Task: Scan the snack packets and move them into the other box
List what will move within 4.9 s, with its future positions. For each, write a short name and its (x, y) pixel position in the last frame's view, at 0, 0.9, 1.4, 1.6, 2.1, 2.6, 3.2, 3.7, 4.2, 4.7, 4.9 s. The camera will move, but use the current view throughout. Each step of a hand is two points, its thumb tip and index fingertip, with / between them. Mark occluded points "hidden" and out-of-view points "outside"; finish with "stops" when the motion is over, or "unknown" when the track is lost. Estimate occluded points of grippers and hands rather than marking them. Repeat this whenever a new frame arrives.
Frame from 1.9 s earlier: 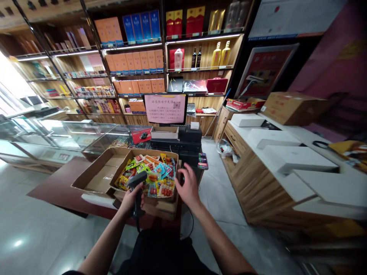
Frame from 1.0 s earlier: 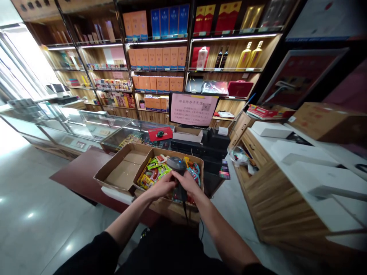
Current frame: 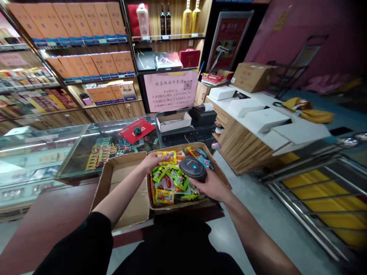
handheld barcode scanner: (193, 171) (205, 174) (202, 175) (202, 174) (183, 170) (191, 170) (197, 169) (192, 149) (184, 158) (179, 159) (180, 158)
yellow packet of small red sausages: (167, 157) (180, 158) (179, 157) (169, 159) (124, 187) stops
green sausage snack packet: hidden hidden hidden hidden hidden (161, 163) (166, 156) (173, 144) (168, 147) (164, 149) (149, 155)
left hand: (171, 159)/(170, 157) (186, 160)/(179, 156) (184, 160)/(177, 156) (174, 161)/(168, 157) (121, 174)/(118, 170) (163, 175)/(160, 169) (171, 156)/(165, 155) (174, 143)/(171, 145) (168, 147)/(165, 147) (163, 148)/(160, 148) (145, 156)/(144, 156)
right hand: (189, 178)/(188, 167) (201, 184)/(204, 187) (198, 183)/(201, 187) (196, 183)/(198, 185) (177, 181)/(182, 183) (184, 178)/(186, 178) (193, 176)/(191, 169) (190, 160)/(191, 162) (181, 166)/(181, 162) (177, 166)/(176, 162) (176, 167)/(177, 166)

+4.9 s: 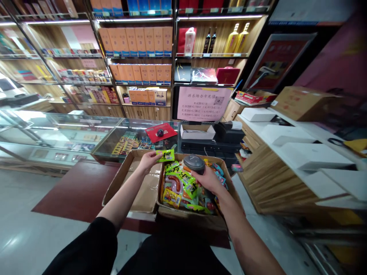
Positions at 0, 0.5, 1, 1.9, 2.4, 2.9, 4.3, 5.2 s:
handheld barcode scanner: (195, 165) (191, 165) (214, 170) (215, 178) (215, 178) (212, 177) (222, 184) (213, 179)
green sausage snack packet: (167, 155) (136, 165) (154, 174) stops
green sausage snack packet: hidden hidden (175, 165) (195, 161) (194, 164) (174, 163) (143, 183) (143, 183)
green sausage snack packet: hidden hidden hidden hidden hidden hidden (194, 181) (192, 162)
left hand: (164, 153)/(163, 154) (139, 157)/(139, 159) (174, 166)/(172, 164) (202, 168)/(198, 159) (198, 171)/(195, 164) (177, 168)/(171, 162) (194, 186)/(200, 179) (194, 162)/(190, 160)
right hand: (189, 172)/(190, 172) (187, 172)/(187, 171) (209, 176)/(209, 170) (214, 187)/(212, 182) (214, 188)/(212, 184) (209, 185)/(207, 180) (220, 191)/(217, 184) (210, 188)/(206, 178)

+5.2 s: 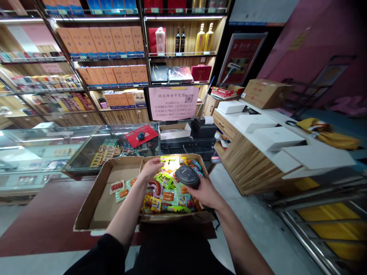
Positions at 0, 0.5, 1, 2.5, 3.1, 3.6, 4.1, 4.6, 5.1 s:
handheld barcode scanner: (188, 177) (189, 176) (187, 176) (191, 184) (189, 183) (189, 183) (179, 177) (190, 173) (215, 181)
green sausage snack packet: (170, 162) (155, 162) (131, 191) stops
green sausage snack packet: hidden hidden hidden (163, 177) (171, 167) (170, 167) (119, 172) (110, 212) (110, 212)
left hand: (169, 163)/(166, 161) (153, 164)/(151, 162) (124, 172)/(123, 170) (166, 181)/(162, 176) (169, 167)/(165, 165) (167, 167)/(163, 165) (115, 173)/(111, 173) (154, 169)/(150, 167) (192, 179)/(189, 171)
right hand: (185, 187)/(182, 177) (187, 186)/(185, 178) (184, 183)/(183, 179) (189, 194)/(186, 186) (187, 194)/(183, 184) (186, 194)/(183, 185) (177, 186)/(176, 180) (188, 182)/(186, 175) (212, 187)/(209, 183)

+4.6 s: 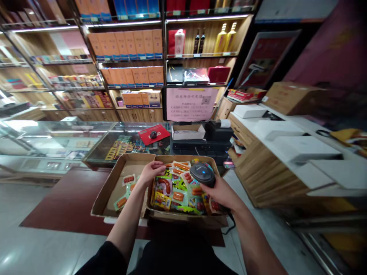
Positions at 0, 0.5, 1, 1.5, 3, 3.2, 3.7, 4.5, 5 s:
handheld barcode scanner: (204, 175) (229, 186) (229, 187) (206, 177) (204, 174) (215, 178) (234, 187) (217, 179) (207, 175)
blue snack packet: hidden (205, 178) (197, 172) (185, 161) (142, 181) stops
blue snack packet: hidden hidden hidden hidden hidden hidden (205, 176) (195, 165) (189, 164)
left hand: (167, 167)/(163, 165) (204, 182)/(201, 174) (200, 174)/(196, 169) (185, 157)/(180, 155) (151, 160)/(147, 159) (175, 163)/(170, 160) (208, 180)/(205, 171) (201, 167)/(194, 162) (190, 169)/(188, 162)
right hand: (200, 184)/(198, 177) (226, 193)/(223, 188) (225, 193)/(222, 188) (204, 188)/(201, 177) (201, 183)/(199, 174) (211, 186)/(210, 178) (231, 195)/(228, 190) (214, 188)/(212, 180) (204, 184)/(201, 173)

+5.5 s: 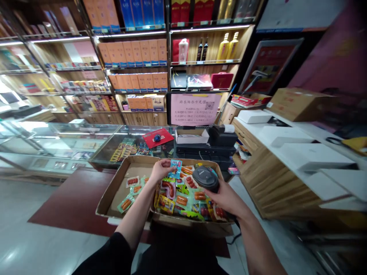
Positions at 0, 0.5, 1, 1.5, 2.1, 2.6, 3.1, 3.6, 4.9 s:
handheld barcode scanner: (206, 180) (199, 176) (215, 183) (231, 195) (224, 194) (215, 194) (218, 194) (216, 185) (233, 198)
blue snack packet: (175, 168) (150, 183) stops
yellow snack packet: hidden hidden hidden (189, 180) (191, 167) (194, 165) (194, 164) (149, 161) (134, 208)
left hand: (178, 168)/(173, 164) (140, 170)/(135, 168) (176, 170)/(171, 166) (184, 187)/(197, 181) (195, 173)/(194, 170) (199, 170)/(196, 166) (200, 169)/(197, 166) (150, 163)/(148, 161) (204, 213)/(206, 198)
right hand: (202, 188)/(201, 179) (196, 185)/(194, 179) (210, 192)/(209, 183) (227, 204)/(225, 199) (219, 203)/(216, 193) (213, 203)/(210, 189) (216, 203)/(213, 190) (211, 193)/(210, 185) (229, 206)/(227, 198)

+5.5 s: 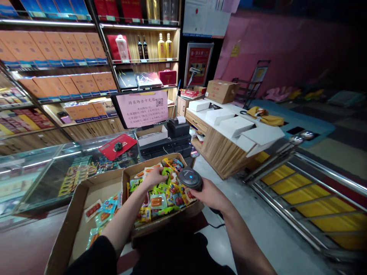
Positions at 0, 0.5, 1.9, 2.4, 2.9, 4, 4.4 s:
handheld barcode scanner: (191, 180) (179, 175) (172, 180) (175, 181) (177, 182) (170, 183) (169, 182)
green sausage snack packet: (165, 174) (165, 159) (137, 168) (100, 208) stops
long yellow sausage stick packet: hidden hidden (120, 184) (120, 184) hidden (151, 156) (148, 155)
left hand: (171, 179)/(169, 178) (168, 159)/(163, 156) (135, 170)/(133, 167) (113, 178)/(113, 176) unknown
right hand: (190, 189)/(186, 182) (174, 184)/(174, 171) (164, 188)/(168, 181) unknown

